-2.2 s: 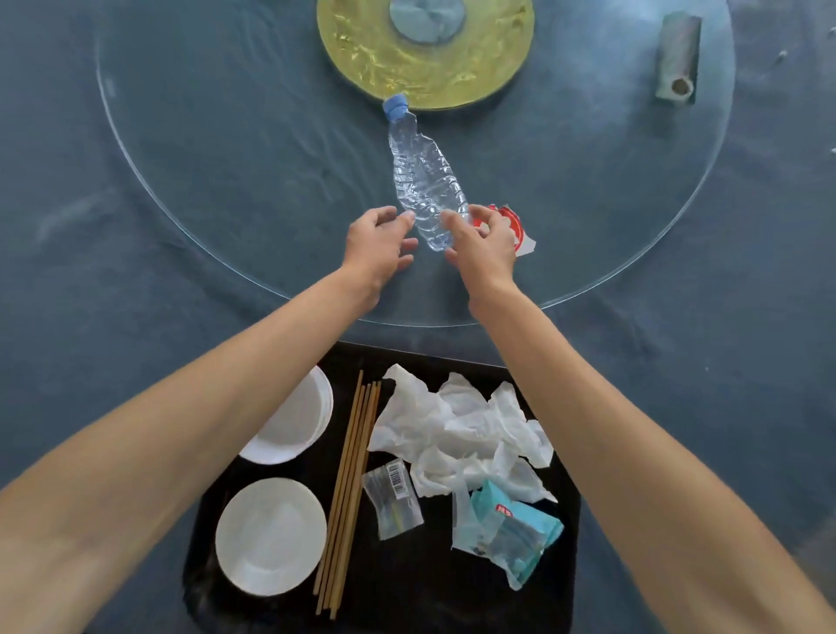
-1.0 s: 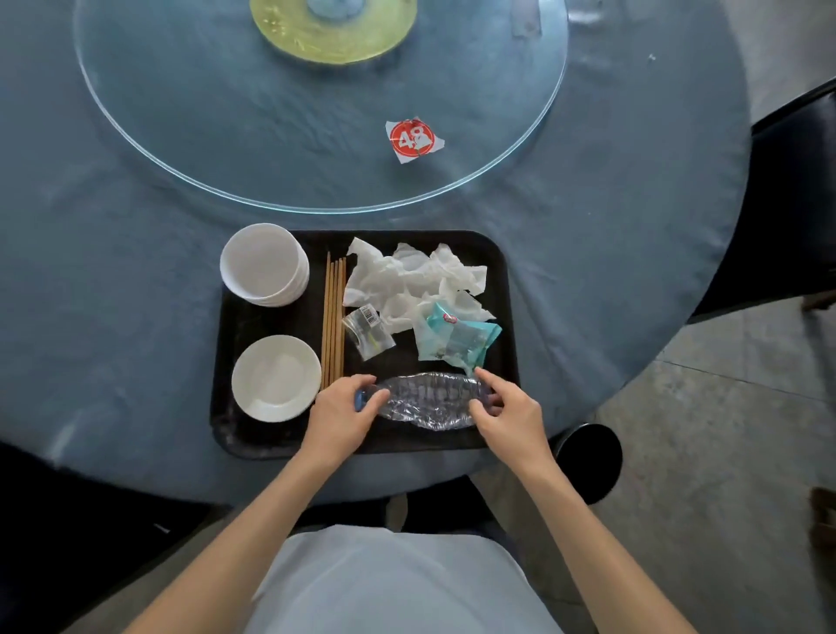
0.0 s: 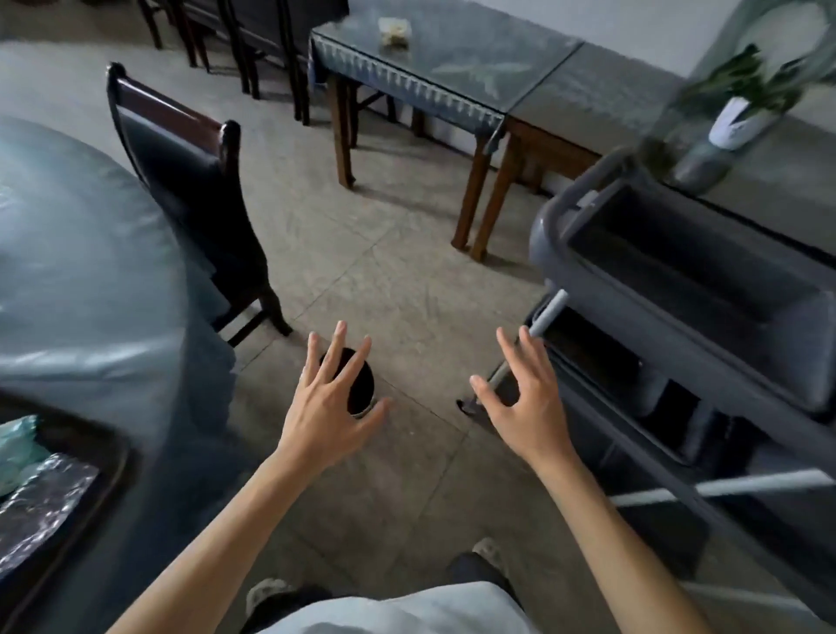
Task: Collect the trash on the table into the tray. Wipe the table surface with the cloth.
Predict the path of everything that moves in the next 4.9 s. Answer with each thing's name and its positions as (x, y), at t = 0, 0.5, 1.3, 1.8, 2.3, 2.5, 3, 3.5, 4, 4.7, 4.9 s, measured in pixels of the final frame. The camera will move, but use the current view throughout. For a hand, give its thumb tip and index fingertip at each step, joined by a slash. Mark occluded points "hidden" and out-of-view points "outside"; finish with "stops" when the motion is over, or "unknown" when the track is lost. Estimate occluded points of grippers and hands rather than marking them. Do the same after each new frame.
white cloth: hidden outside outside outside (545, 525) outside hidden hidden hidden hidden hidden
left hand: (391, 398)/(367, 336) (784, 469)/(759, 413) outside outside (473, 478)/(461, 468) outside unknown
right hand: (473, 378)/(498, 329) (835, 476)/outside outside outside (523, 455)/(511, 447) (307, 628)/(292, 629) unknown

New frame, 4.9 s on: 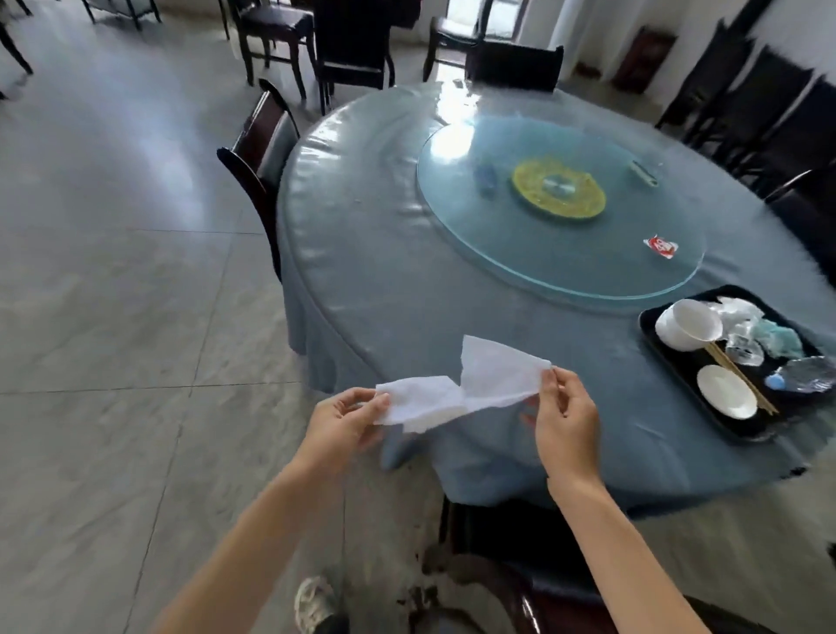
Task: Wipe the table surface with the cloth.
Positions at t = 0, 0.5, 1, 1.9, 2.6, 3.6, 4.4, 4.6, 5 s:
white cloth: (462, 388) (474, 362) (450, 339) (424, 310) (370, 244) (355, 163) (382, 123) (388, 118) (401, 111)
left hand: (388, 399)/(392, 402) (338, 345)/(340, 347) (357, 317)/(361, 317) (416, 305)/(396, 290) (364, 238)/(352, 221) (353, 150)/(350, 140) (382, 112)/(385, 105) (389, 106)/(393, 101) (403, 99)/(410, 95)
right hand: (549, 370)/(536, 374) (634, 364)/(635, 361) (543, 287)/(538, 286) (422, 306)/(435, 285) (370, 241)/(388, 223) (355, 156)/(377, 149) (381, 112)/(405, 113) (388, 107)/(411, 109) (403, 101)/(425, 104)

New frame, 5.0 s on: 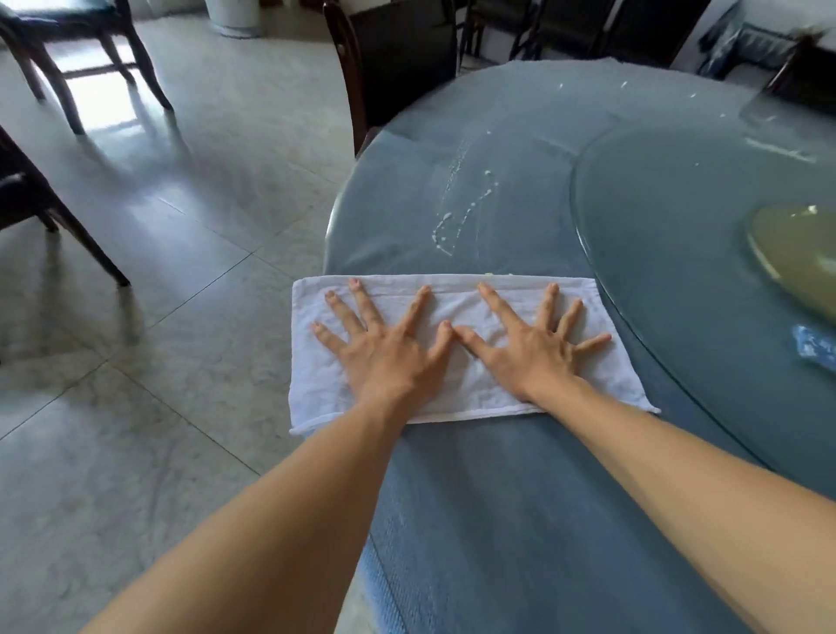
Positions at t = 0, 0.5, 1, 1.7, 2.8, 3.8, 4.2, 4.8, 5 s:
white cloth: (460, 349) (448, 266) (454, 186) (485, 124) (519, 103) (409, 210) (413, 217) (487, 128) (514, 112)
left hand: (451, 321)/(420, 283) (444, 240)/(426, 211) (451, 162)/(444, 143) (486, 104)/(488, 93) (523, 89)/(534, 81) (399, 210)/(418, 182) (397, 215)/(416, 191) (481, 122)/(493, 111) (511, 104)/(523, 96)
right hand: (455, 325)/(487, 281) (445, 240)/(483, 217) (454, 164)/(490, 157) (490, 104)/(522, 106) (524, 91)/(560, 95) (398, 213)/(440, 211) (402, 217)/(442, 221) (487, 126)/(510, 128) (516, 111)/(541, 111)

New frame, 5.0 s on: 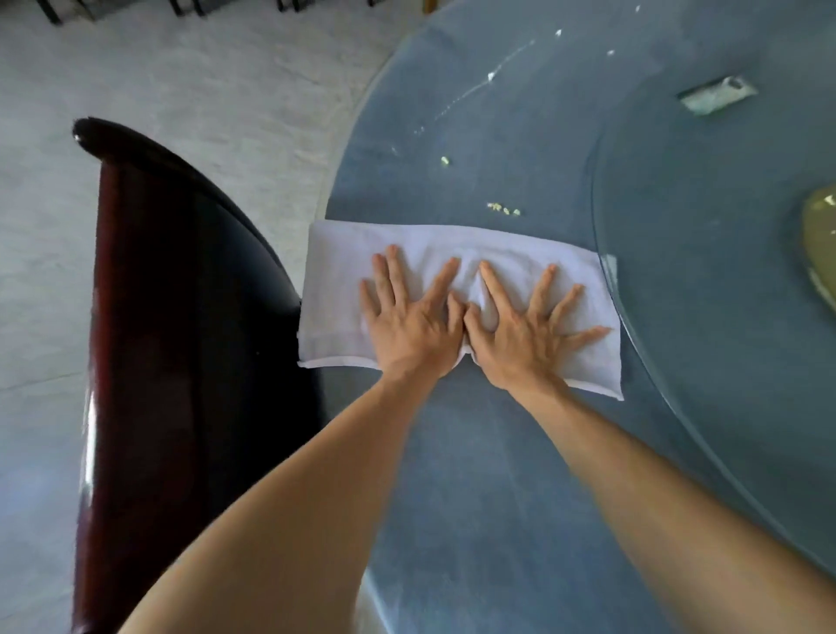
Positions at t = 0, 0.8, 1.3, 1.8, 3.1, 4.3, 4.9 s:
white cloth: (462, 301) (465, 120) (489, 69) (531, 47) outside (824, 8) (822, 12)
left hand: (456, 299)/(448, 260) (459, 107)/(467, 85) (488, 55)/(502, 39) (535, 34)/(551, 21) outside (826, 3)/outside (815, 8)/outside
right hand: (473, 307)/(491, 267) (465, 123)/(497, 104) (485, 67)/(523, 60) (532, 42)/(571, 39) outside outside (828, 8)/outside

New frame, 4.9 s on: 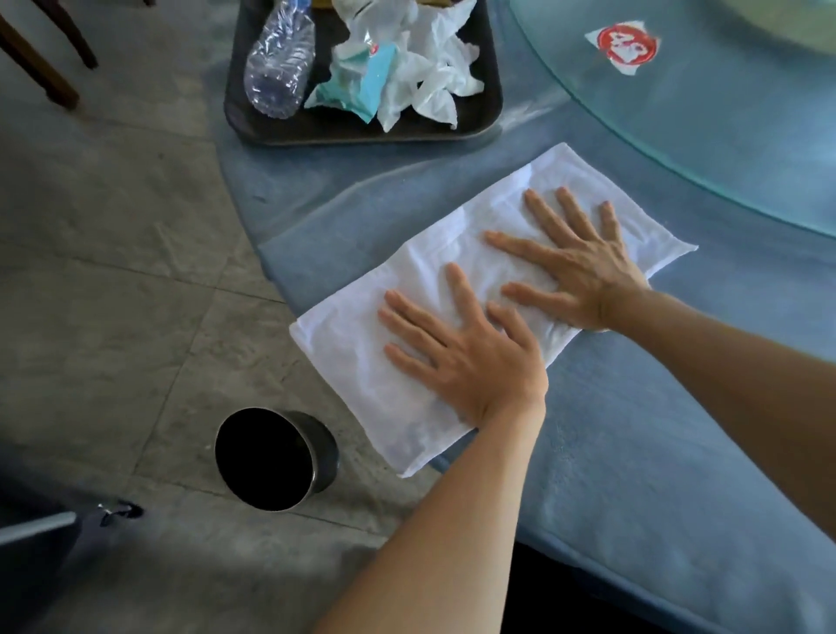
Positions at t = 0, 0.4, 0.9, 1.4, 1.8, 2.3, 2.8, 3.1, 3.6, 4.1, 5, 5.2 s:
white cloth: (486, 298) (486, 291) (498, 277) (527, 266) (605, 221) (693, 132) outside (762, 38) outside (739, 249) (665, 280) (731, 204)
left hand: (491, 313)/(451, 273) (493, 317)/(454, 275) (459, 227)/(446, 221) (524, 194)/(496, 222) (669, 96)/(674, 151) outside outside outside (666, 127)/(751, 135) (659, 205)/(615, 193) (653, 240)/(665, 224) (726, 164)/(740, 158)
right hand: (507, 285)/(494, 228) (511, 276)/(499, 221) (566, 286)/(621, 254) (562, 313)/(615, 318) (600, 296)/(584, 293) (726, 244)/(769, 207) (792, 71)/(629, 158) (826, 96)/(768, 130) (835, 312)/outside (825, 326)/outside (629, 291)/(691, 218) (726, 197)/(759, 151)

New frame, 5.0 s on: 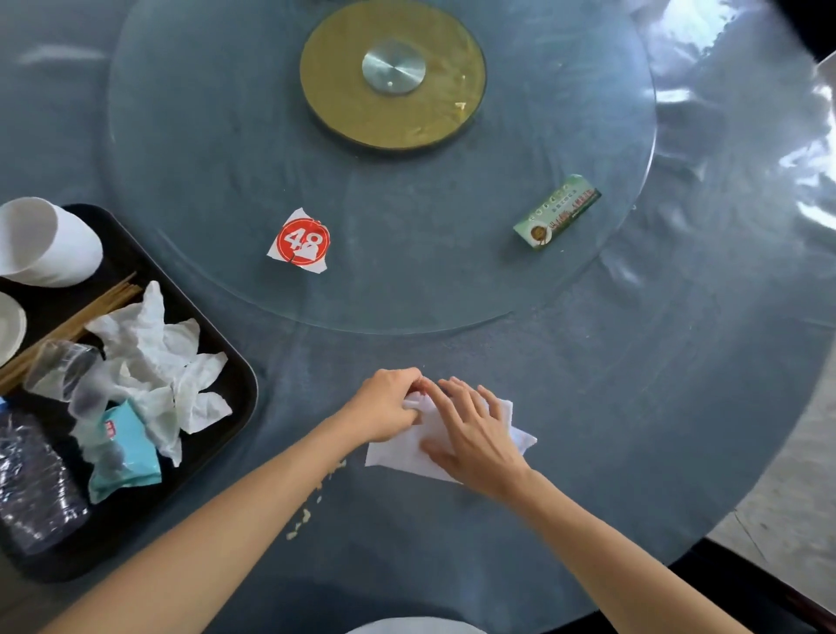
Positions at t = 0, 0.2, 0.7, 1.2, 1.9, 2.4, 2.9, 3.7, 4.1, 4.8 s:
white cloth: (441, 438) (438, 395) (440, 190) (399, 282) (302, 209) (379, 38) (352, 206) (358, 210) (383, 192) (451, 148)
left hand: (418, 411)/(417, 398) (418, 366)/(424, 353) (324, 229)/(311, 213) (294, 239)/(288, 210) (205, 207)/(180, 184) (199, 186)/(171, 164) (229, 157)/(209, 133) (253, 153)/(248, 128) (248, 152)/(240, 129) (299, 153)/(293, 126)
right hand: (429, 444)/(429, 380) (435, 375)/(432, 332) (417, 162)/(422, 123) (353, 303)/(357, 275) (261, 231)/(248, 216) (342, 24)/(341, 17) (323, 216)/(307, 213) (325, 211)/(313, 204) (360, 181)/(343, 165) (439, 123)/(429, 111)

